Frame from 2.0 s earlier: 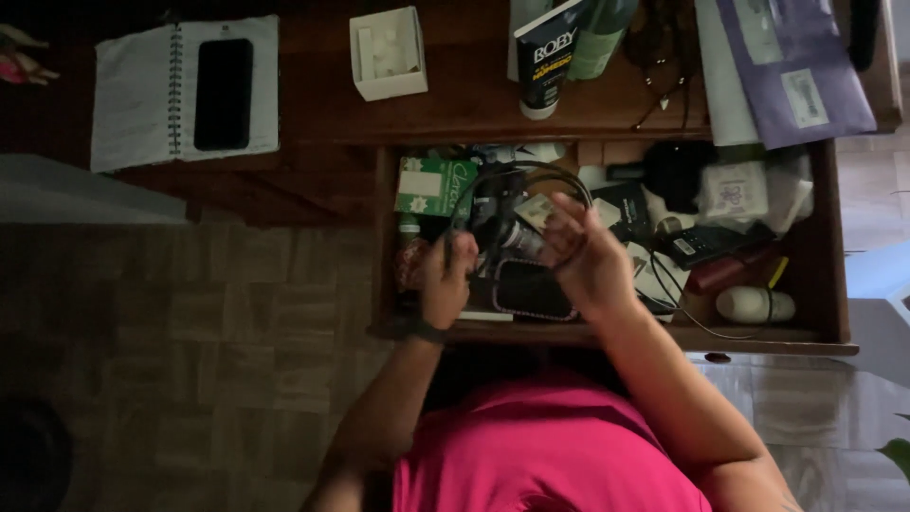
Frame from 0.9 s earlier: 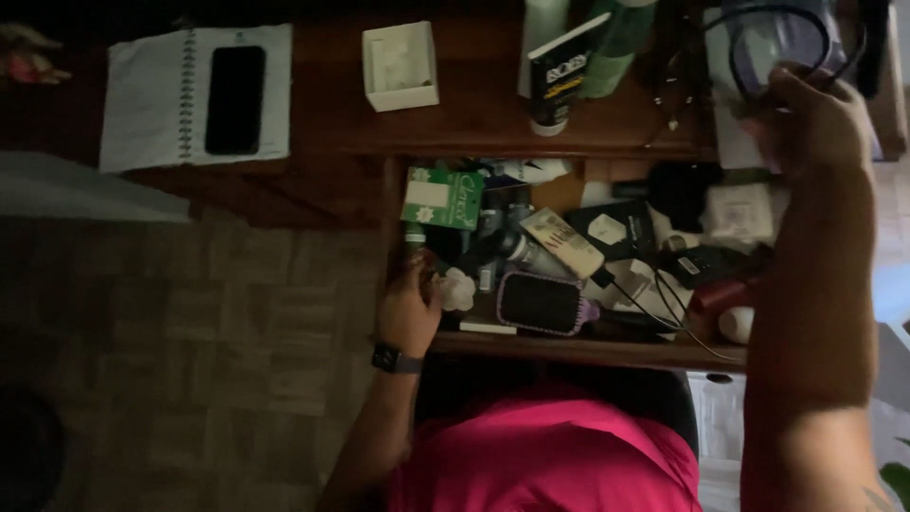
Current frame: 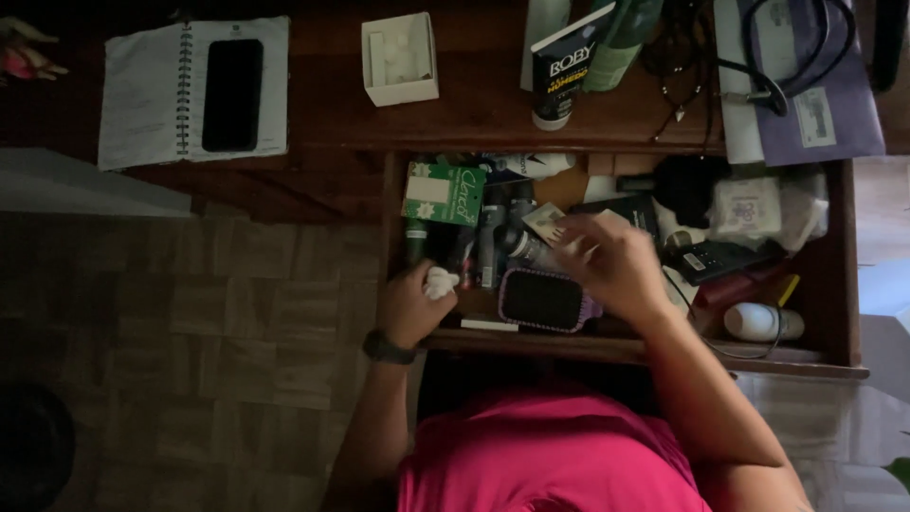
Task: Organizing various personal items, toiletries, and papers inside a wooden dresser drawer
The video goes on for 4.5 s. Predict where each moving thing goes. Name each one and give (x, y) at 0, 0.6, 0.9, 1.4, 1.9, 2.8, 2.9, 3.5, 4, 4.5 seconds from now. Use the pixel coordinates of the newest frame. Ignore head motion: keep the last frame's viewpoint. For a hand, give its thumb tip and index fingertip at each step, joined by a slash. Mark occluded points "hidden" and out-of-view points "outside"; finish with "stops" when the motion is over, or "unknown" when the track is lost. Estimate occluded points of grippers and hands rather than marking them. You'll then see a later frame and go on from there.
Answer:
floral hair accessories: (434, 282) (565, 262) (659, 236) (599, 261) (562, 259) (585, 271) (593, 281) (820, 112) (783, 73) (798, 49)
left hand: (458, 296)/(439, 273) (531, 324)/(505, 270) (462, 289)/(455, 275) (554, 271)/(539, 221) (518, 239)/(514, 230) (500, 247)/(492, 235) (560, 265)/(563, 256) (496, 257)/(493, 247) (414, 237)/(423, 208) (436, 229)/(453, 173)
right hand: (558, 249)/(558, 233) (589, 246)/(583, 233) (667, 226)/(676, 232) (626, 244)/(629, 244) (614, 245)/(605, 252) (636, 294)/(633, 277) (605, 292)/(603, 276) (885, 106)/(857, 82) (831, 23)/(845, 26) (751, 121)/(783, 109)

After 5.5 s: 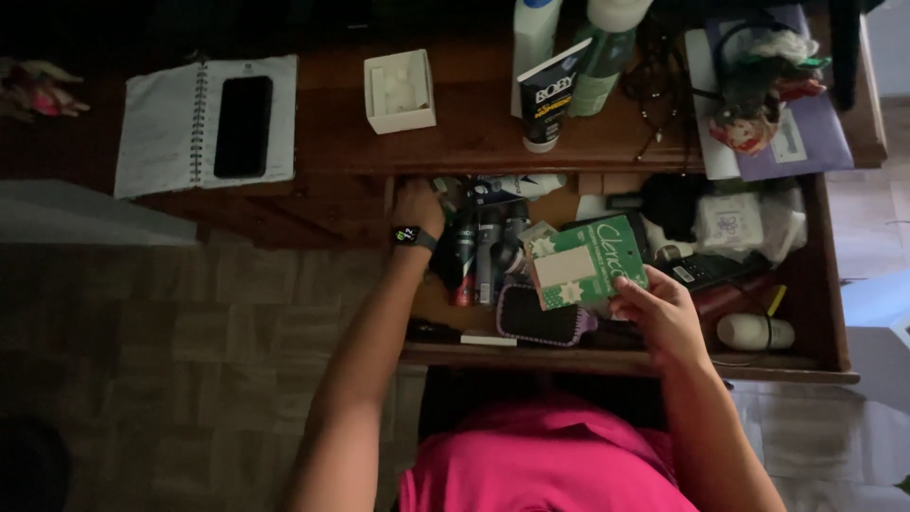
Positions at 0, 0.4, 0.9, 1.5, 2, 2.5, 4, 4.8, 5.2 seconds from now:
green Clericot card package: (586, 263) (609, 259) (676, 260) (800, 226) (801, 140) stops
small dark brown accessory: hidden (449, 194) (622, 127) (659, 39) hidden hidden hidden hidden hidden
light blue plastic pack: hidden hidden hidden hidden hidden hidden (484, 216) (497, 284) (495, 290)
left hand: (439, 193)/(429, 198) (443, 200)/(437, 211) (599, 139)/(579, 134) (697, 53)/(667, 61) (741, 116)/(735, 66) (508, 226)/(492, 184) (472, 267)/(459, 270) (491, 317)/(471, 257) (493, 284)/(463, 248)
right hand: (618, 283)/(617, 276) (641, 281)/(641, 270) (712, 289)/(711, 281) (837, 255)/(830, 265) (833, 147)/(830, 162) (751, 241)/(749, 233) (552, 281)/(565, 243) (522, 296)/(537, 288) (487, 356)/(489, 309)

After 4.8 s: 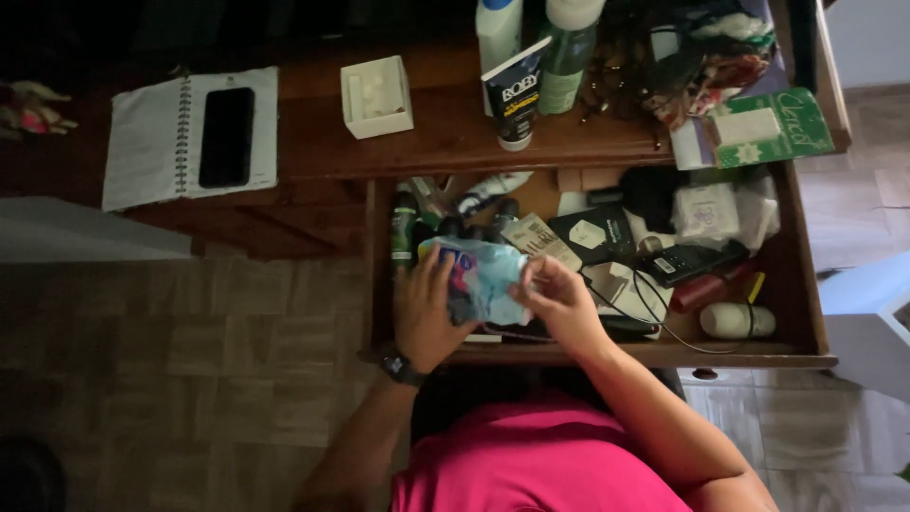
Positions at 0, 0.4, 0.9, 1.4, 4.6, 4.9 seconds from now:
light blue plastic pack: (481, 280) (472, 285) (321, 140) (343, 67) (326, 99) (326, 99)
small white booklet: (483, 338) (483, 338) (483, 338) (483, 338) (462, 331) (461, 302)
left hand: (477, 314)/(453, 255) (475, 280)/(445, 246) (327, 163)/(280, 146) (332, 99)/(323, 60) (461, 346)/(446, 338) (443, 301)/(443, 300)
right hand: (504, 292)/(519, 283) (468, 350)/(468, 303) (528, 312)/(527, 297) (556, 316)/(553, 313) (806, 111)/(788, 99) (568, 298)/(570, 267)

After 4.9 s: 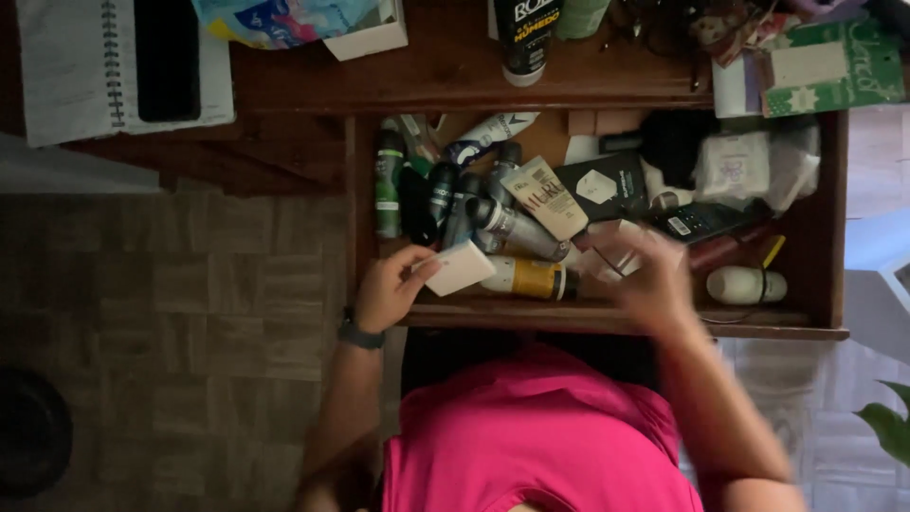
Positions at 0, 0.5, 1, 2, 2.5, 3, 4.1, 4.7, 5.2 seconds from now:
small white booklet: (459, 269) (508, 269) (504, 282) (502, 260) (503, 264) (502, 283) (504, 269) stops
left hand: (438, 263)/(439, 261) (488, 279)/(478, 254) (490, 318)/(468, 239) (476, 263)/(469, 232) (528, 303)/(482, 217) (523, 317)/(484, 229) (512, 286)/(478, 221) (516, 282)/(480, 233) (527, 286)/(477, 229)
right hand: (578, 269)/(585, 236) (540, 270)/(540, 272) (546, 295)/(550, 302) (537, 261)/(535, 245) (534, 281)/(525, 265) (524, 301)/(511, 290) (514, 274)/(508, 256) (512, 264)/(516, 250) (522, 260)/(529, 251)

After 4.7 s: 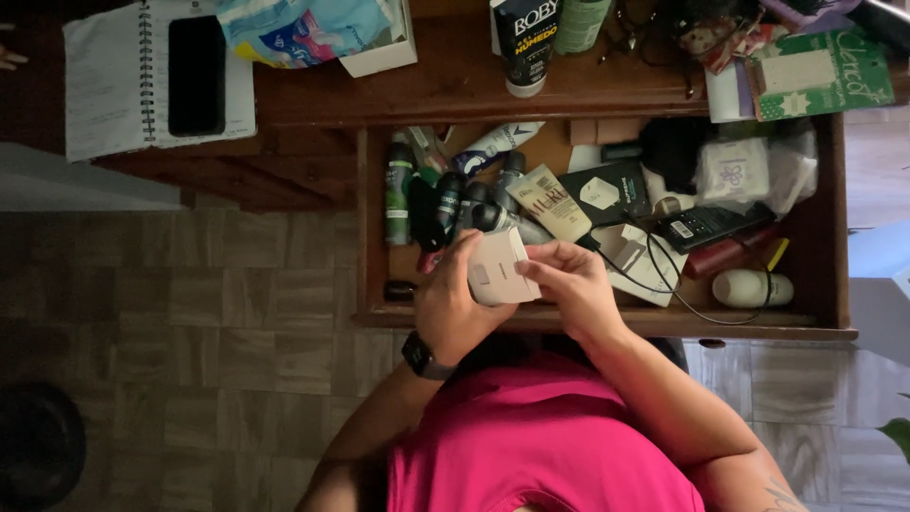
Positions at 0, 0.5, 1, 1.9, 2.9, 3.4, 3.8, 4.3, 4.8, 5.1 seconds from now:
small white booklet: (502, 267) (501, 263) (515, 214) (414, 47) (428, 27) stops
dark green fabric scrunchie: (422, 208) (422, 208) hidden hidden (517, 253) outside hidden hidden hidden hidden
gray spray can: (525, 232) (525, 232) (525, 232) (525, 232) (525, 232) (525, 232) (525, 232) (525, 232) (508, 228) (604, 165)
dark spray can with black cap: (442, 218) (442, 218) (442, 218) (442, 218) (442, 218) (442, 218) (442, 218) (442, 218) (434, 191) (432, 198)
left hand: (515, 283)/(479, 235) (526, 286)/(476, 231) (519, 261)/(481, 175) (362, 84)/(385, 36) (505, 275)/(490, 276) (467, 279)/(459, 275) (467, 280)/(456, 281) (460, 243)/(425, 202) (431, 197)/(420, 165) (479, 253)/(412, 185)
right hand: (511, 266)/(516, 253) (521, 262)/(528, 254) (544, 230)/(549, 226) (433, 76)/(423, 53) (512, 302)/(528, 246) outside unknown

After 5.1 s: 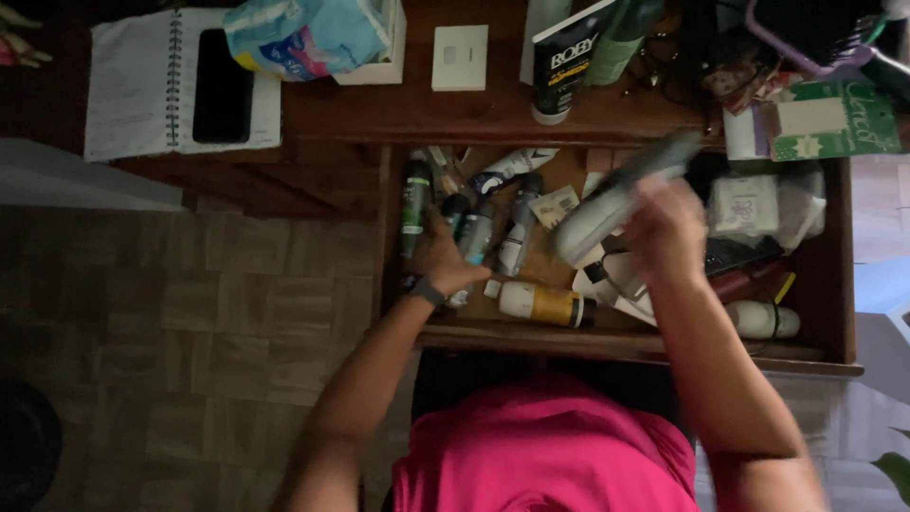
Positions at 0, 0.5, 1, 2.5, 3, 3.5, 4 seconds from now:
gray spray can: (623, 199) (630, 152) (629, 55) (618, 46) (617, 18) (624, 39) (624, 39)
blue and silver Dove spray can: (473, 242) (428, 246) (434, 242) (529, 69) (522, 21) stops
dark spray can with black cap: (452, 222) (459, 238) (477, 236) hidden hidden hidden hidden
green spray can: (415, 205) (415, 205) (415, 205) (415, 205) (415, 205) (417, 193) (433, 212)
black Roby gel tube: (566, 63) (566, 63) (566, 63) (578, 26) outside stops
white bottle with blue cap: (545, 21) (545, 21) (545, 21) outside outside hidden hidden
green bottle with white pump: (621, 40) (621, 40) (621, 40) outside outside hidden hidden
left hand: (493, 277)/(430, 206) (441, 262)/(468, 222) (446, 249)/(476, 207) (554, 90)/(510, 48) (550, 67)/(500, 16) (436, 207)/(405, 173) (438, 241)/(430, 245)
right hand: (626, 195)/(642, 199) (598, 162)/(632, 136) (594, 75)/(667, 22) (554, 107)/(627, 60) (563, 101)/(618, 60) (522, 261)/(528, 257) (508, 245)/(505, 223)

